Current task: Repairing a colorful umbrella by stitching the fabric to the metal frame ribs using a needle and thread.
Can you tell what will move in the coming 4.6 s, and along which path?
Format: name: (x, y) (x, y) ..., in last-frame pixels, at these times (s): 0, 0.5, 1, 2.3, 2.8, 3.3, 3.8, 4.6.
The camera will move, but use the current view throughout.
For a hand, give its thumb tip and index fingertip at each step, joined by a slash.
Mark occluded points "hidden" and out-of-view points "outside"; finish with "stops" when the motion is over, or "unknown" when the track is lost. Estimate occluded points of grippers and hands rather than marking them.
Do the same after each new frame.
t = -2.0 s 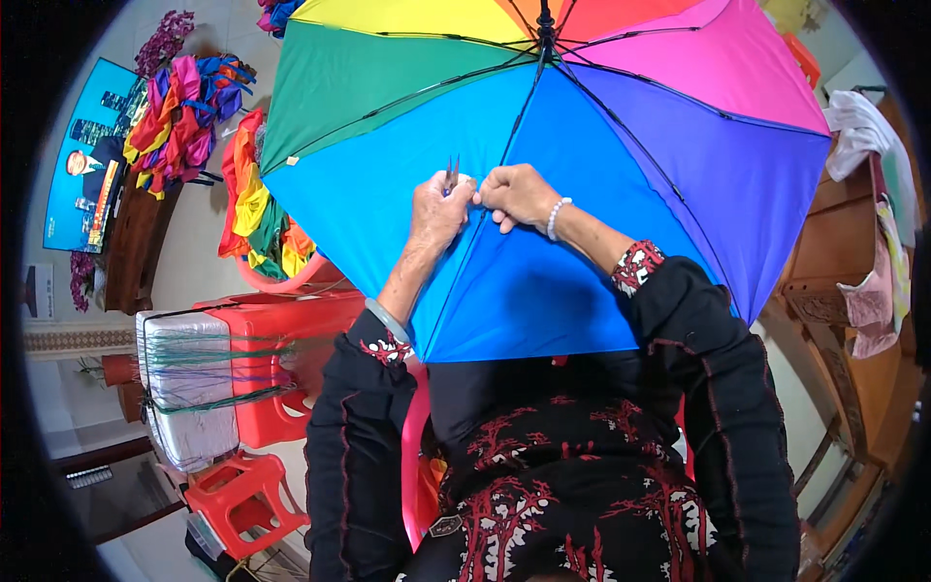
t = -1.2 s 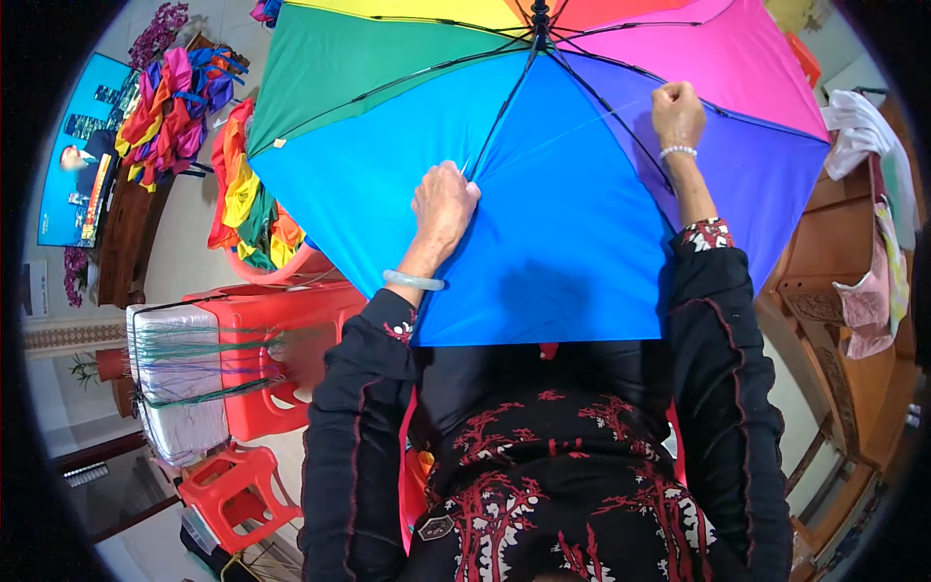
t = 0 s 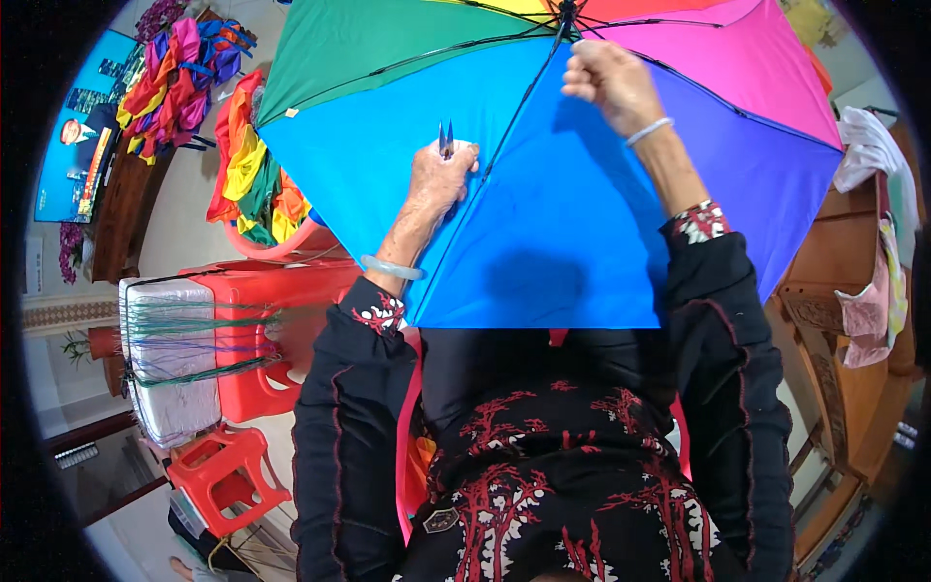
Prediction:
rainbow umbrella: (560, 61) (560, 64) (557, 68) (572, 63) (528, 54) (541, 52) (538, 64) (549, 89)
small thread snips: (445, 144) (480, 149) (463, 155) (463, 195) (488, 183) (525, 169) (511, 176) (487, 188)
sewing needle with thread: (570, 44) (612, 50) (604, 82) hidden hidden hidden hidden (519, 176)
left hand: (479, 148)/(476, 160) (491, 164)/(485, 164) (475, 175)/(465, 168) (448, 217)/(438, 207) (516, 194)/(488, 189) (514, 180)/(506, 182) (523, 210)/(518, 216) (510, 198)/(511, 207)
right hand: (578, 51)/(569, 58) (633, 52)/(620, 54) (612, 104)/(609, 102) (857, 103)/(846, 92) (777, 193)/(778, 199) (779, 176)/(779, 180) (620, 101)/(631, 98) (537, 186)/(527, 178)

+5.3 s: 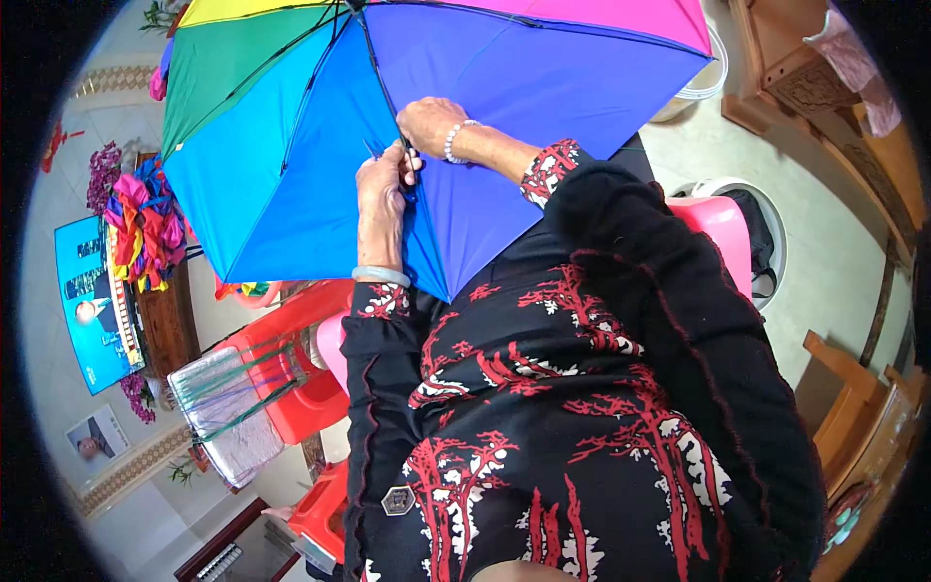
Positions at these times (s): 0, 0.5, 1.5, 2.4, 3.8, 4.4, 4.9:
sewing needle with thread: (404, 141) (404, 137) hidden (411, 82) (404, 134) (413, 125) (415, 125)
left hand: (399, 142)/(407, 150) (383, 151)/(396, 153) (392, 138)/(402, 147) (418, 133)/(419, 147) (398, 138)/(407, 146) (387, 148)/(400, 150) (395, 140)/(404, 144)
right hand: (414, 132)/(415, 133) (420, 128)/(421, 136) (412, 5)/(413, 19) (417, 72)/(418, 74) (415, 131)/(417, 126) (433, 138)/(429, 124) (426, 132)/(429, 123)

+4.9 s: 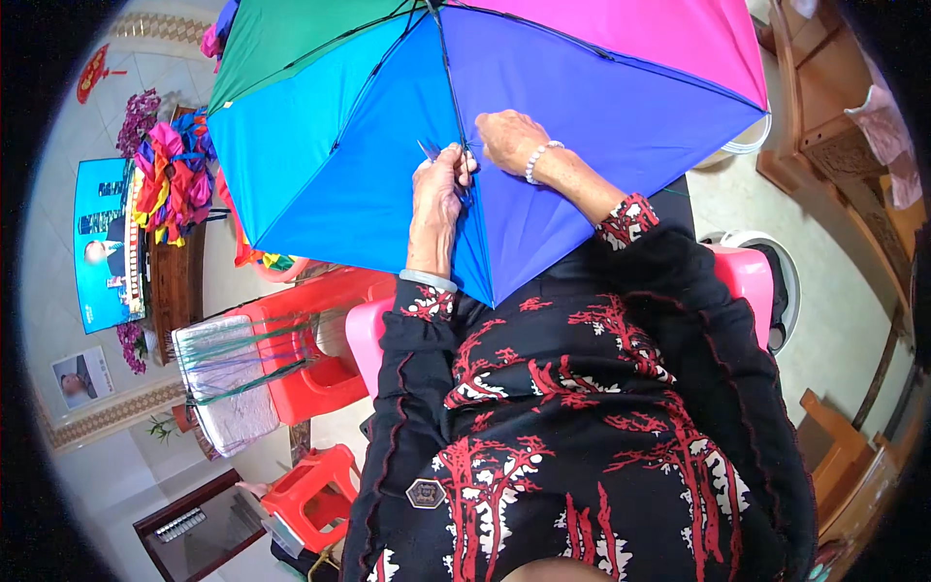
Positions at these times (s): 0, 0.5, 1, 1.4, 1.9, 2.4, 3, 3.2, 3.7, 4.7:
rainbow umbrella: (441, 41) (442, 39) (439, 36) (438, 31) (439, 23) (415, 38) stops
small thread snips: (431, 154) (438, 152) (434, 147) (419, 134) (429, 137) (372, 107) (373, 124) (366, 127) (370, 132) (372, 134)
sewing needle with thread: (476, 134) (474, 138) (471, 16) outside outside (422, 72) (426, 100) (422, 109) (421, 101) (417, 114)
left hand: (454, 144)/(461, 150) (460, 143)/(469, 148) (461, 138)/(465, 144) (451, 143)/(443, 140) (449, 146)/(444, 133) (395, 88)/(416, 90) (407, 113)/(417, 122) (400, 114)/(410, 122) (403, 120)/(414, 127) (405, 124)/(419, 128)
right hand: (486, 142)/(489, 134) (483, 136)/(486, 146) (485, 11)/(487, 20) outside outside (431, 45)/(440, 54) (434, 82)/(446, 90) (432, 89)/(444, 97) (432, 85)/(439, 92) (422, 103)/(426, 109)

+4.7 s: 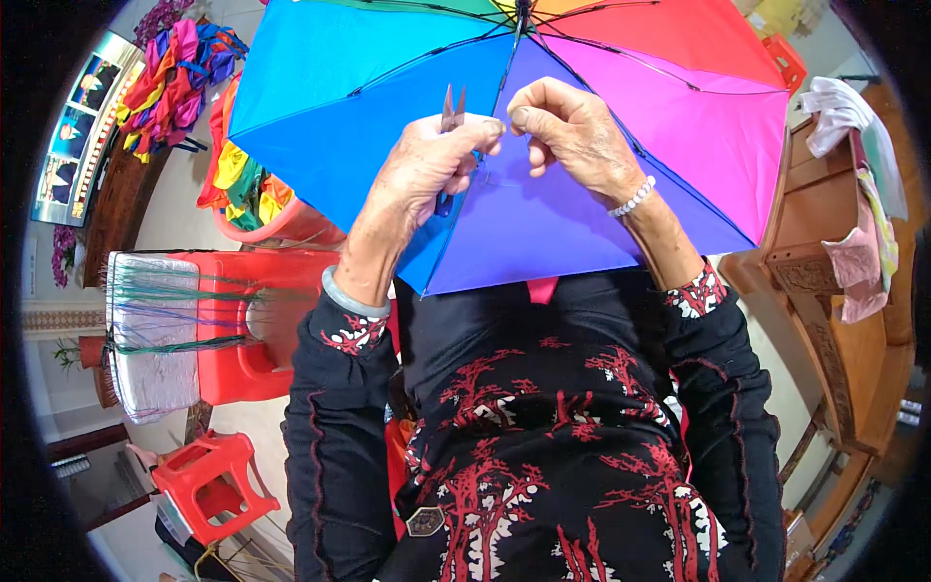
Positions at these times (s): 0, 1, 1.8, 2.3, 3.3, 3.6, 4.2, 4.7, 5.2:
small thread snips: (452, 118) (438, 117) (457, 123) (456, 122) (457, 123) (454, 122) (451, 123) (431, 122) (477, 148)
sewing needle with thread: (508, 121) (488, 116) (502, 128) (499, 131) (495, 125) (499, 123) (510, 125) (617, 44) (605, 24)
left hand: (496, 125)/(496, 135) (486, 118)/(483, 125) (496, 132)/(490, 143) (495, 129)/(492, 148) (489, 123)/(488, 129) (492, 123)/(493, 133) (490, 124)/(493, 140) (460, 121)/(464, 131) (495, 170)/(482, 167)
right hand: (520, 113)/(517, 120) (502, 121)/(496, 122) (514, 123)/(511, 130) (510, 129)/(508, 138) (507, 126)/(503, 133) (516, 117)/(512, 126) (531, 109)/(522, 117) (627, 45)/(620, 50) (627, 16)/(611, 32)

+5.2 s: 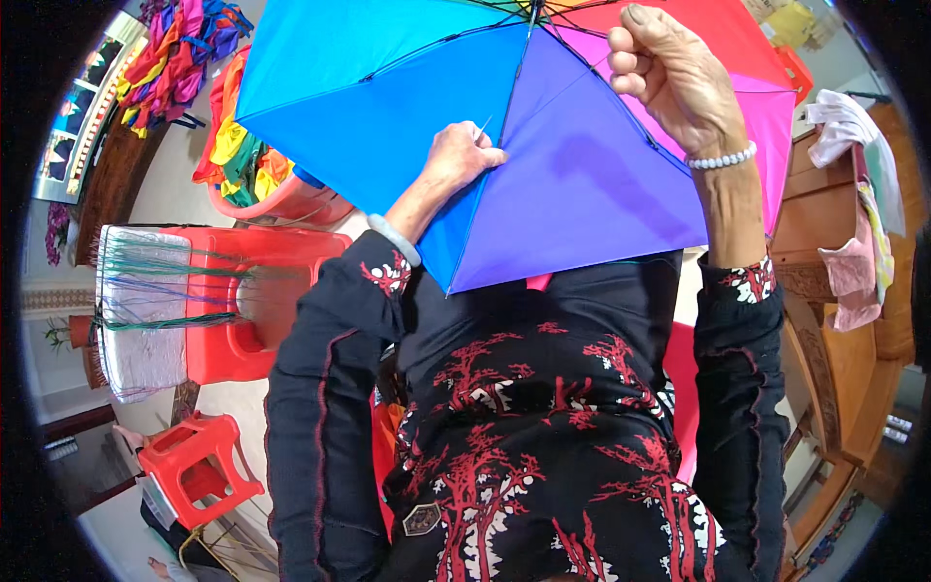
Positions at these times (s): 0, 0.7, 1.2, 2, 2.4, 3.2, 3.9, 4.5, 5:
rainbow umbrella: (531, 44) (526, 57) (522, 64) (531, 63) (524, 59) (533, 31) (537, 37) stops
small thread snips: (480, 132) (477, 127) (444, 115) (464, 118) (468, 124) (497, 119) (451, 116) (482, 128) (477, 123)
sewing needle with thread: (621, 15) (560, 68) (533, 93) (571, 97) (588, 112) (549, 108) (507, 106) (588, 67) (635, 88)
left hand: (497, 156)/(484, 152) (491, 137)/(481, 132) (471, 110)/(472, 114) (481, 133)/(476, 140) (478, 146)/(466, 151) (508, 135)/(507, 137) (474, 121)/(472, 132) (491, 138)/(484, 135) (483, 140)/(476, 136)
right hand: (643, 9)/(627, 23) outside (542, 92)/(548, 94) (572, 89)/(568, 89) (593, 105)/(594, 104) (614, 88)/(608, 86) (524, 92)/(520, 97) (603, 67)/(592, 67) (640, 79)/(634, 81)

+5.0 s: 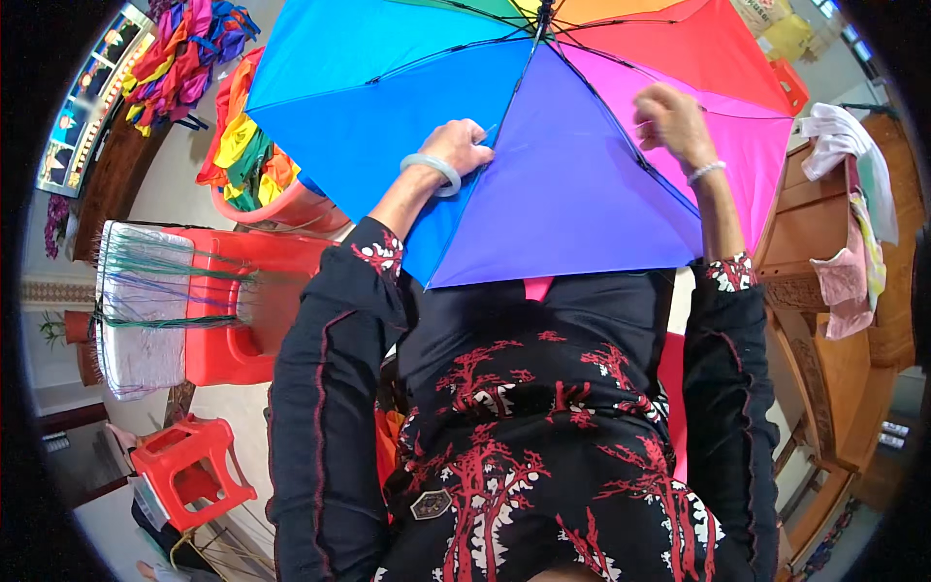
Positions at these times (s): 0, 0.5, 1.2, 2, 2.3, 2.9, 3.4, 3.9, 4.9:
rainbow umbrella: (538, 58) (536, 59) (532, 62) (532, 45) (518, 55) (528, 46) (526, 47) (472, 51) (535, 72)
small thread snips: (483, 135) (475, 139) (477, 159) (442, 129) (512, 160) (528, 161) (523, 161) (462, 182) (463, 167)
sewing needle with thread: (636, 105) (504, 143) (489, 145) hidden hidden hidden hidden (489, 149) (495, 167)
left hand: (488, 152)/(481, 148) (468, 160)/(461, 148) (467, 157)/(462, 160) (434, 141)/(415, 139) (512, 179)/(496, 173) (511, 162)/(509, 166) (514, 176)/(513, 180) (457, 194)/(467, 197) (491, 170)/(491, 178)
right hand: (640, 96)/(635, 98) (506, 151)/(510, 150) (499, 151)/(501, 151) (769, 155)/(771, 155) (737, 168)/(739, 170) (767, 154)/(764, 152) (593, 96)/(603, 106) (502, 145)/(507, 151) (504, 171)/(502, 173)

